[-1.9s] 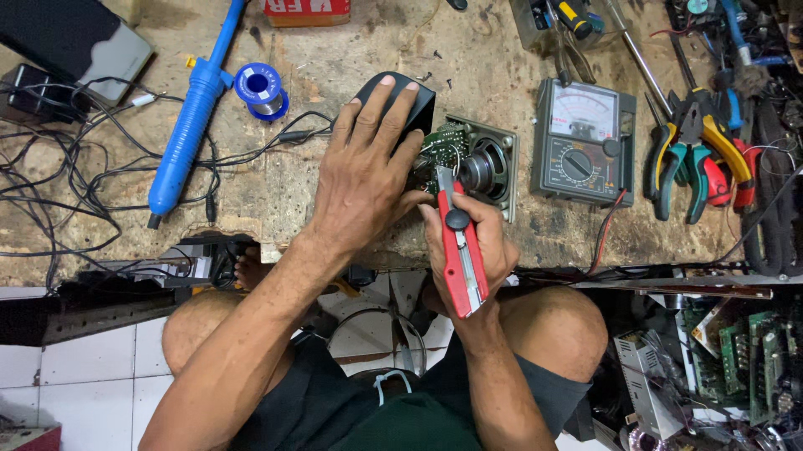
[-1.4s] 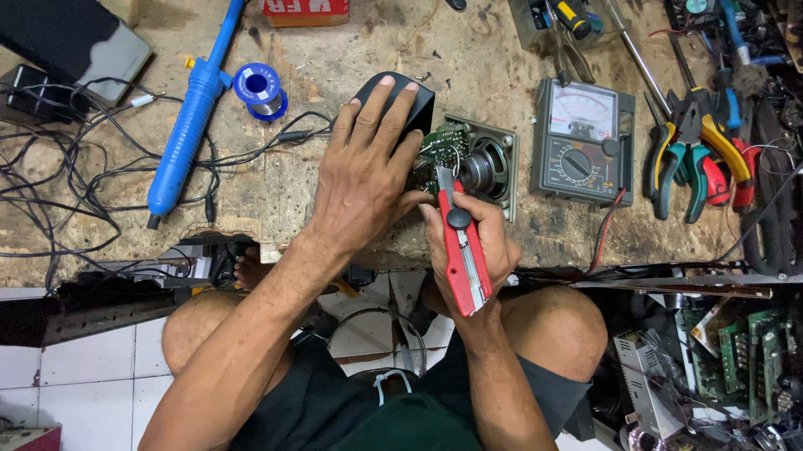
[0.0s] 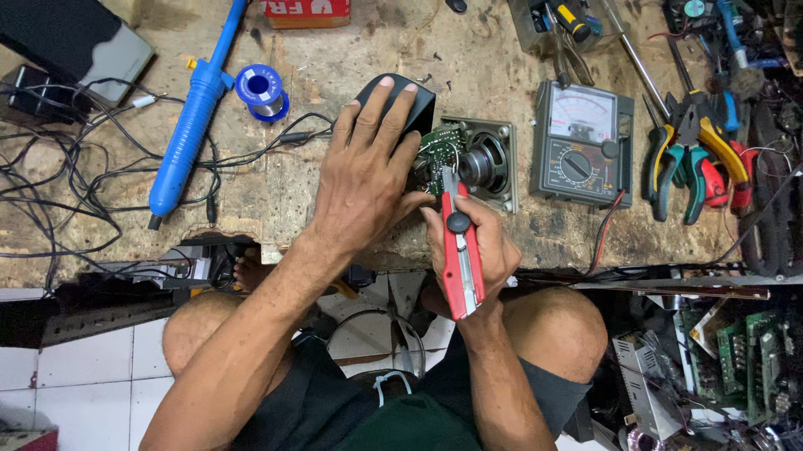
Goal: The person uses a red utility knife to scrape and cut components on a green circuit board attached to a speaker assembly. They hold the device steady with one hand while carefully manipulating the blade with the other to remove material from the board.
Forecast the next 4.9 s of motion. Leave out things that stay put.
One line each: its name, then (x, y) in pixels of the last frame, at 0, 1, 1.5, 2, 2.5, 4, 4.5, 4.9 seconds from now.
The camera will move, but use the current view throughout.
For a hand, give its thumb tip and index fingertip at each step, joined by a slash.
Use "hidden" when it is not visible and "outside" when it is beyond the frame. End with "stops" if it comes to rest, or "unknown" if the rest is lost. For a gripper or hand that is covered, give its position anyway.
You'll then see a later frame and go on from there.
red utility knife: (460, 244) (466, 240) (463, 241) (463, 239) (459, 242) (458, 242) (447, 241) (444, 241)
left hand: (435, 202)/(413, 139) (437, 202)/(413, 141) (438, 201)/(414, 138) (450, 197)/(415, 138) (440, 201)/(413, 139) (436, 199)/(421, 134) (454, 195)/(420, 130) (456, 197)/(421, 125)

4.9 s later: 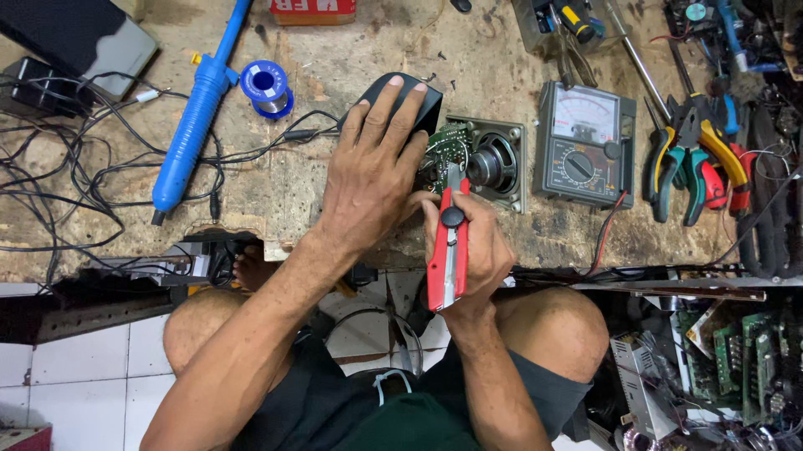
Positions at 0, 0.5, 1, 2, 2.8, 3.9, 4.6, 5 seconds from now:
left hand: (461, 195)/(427, 123) (440, 205)/(424, 132) (448, 201)/(424, 130) (459, 199)/(429, 121) (456, 190)/(425, 128) (446, 198)/(426, 127) (441, 203)/(429, 126) (453, 204)/(422, 130)

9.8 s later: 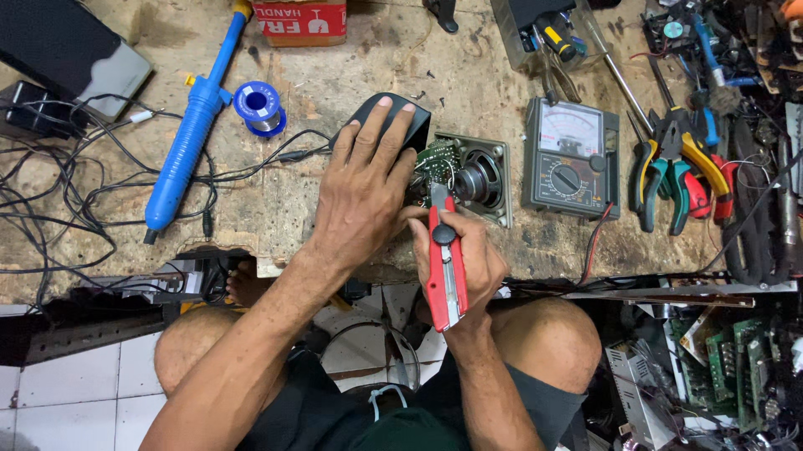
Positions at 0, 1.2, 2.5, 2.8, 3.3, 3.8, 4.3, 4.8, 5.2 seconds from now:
red utility knife: (444, 257) (454, 263) stops
left hand: (449, 215)/(412, 149) (439, 212)/(407, 156) (438, 213)/(406, 156) (438, 215)/(405, 156) (429, 219)/(406, 154) (434, 215)/(407, 154) (436, 215)/(405, 155) (429, 217)/(405, 157) (426, 217)/(406, 153)
right hand: (413, 222)/(443, 216) (419, 233)/(451, 224) (425, 231)/(455, 223) (423, 229)/(454, 222) (423, 230)/(455, 221) (422, 231)/(453, 225) (427, 234)/(457, 230) (425, 233)/(450, 228) (431, 234)/(457, 221)

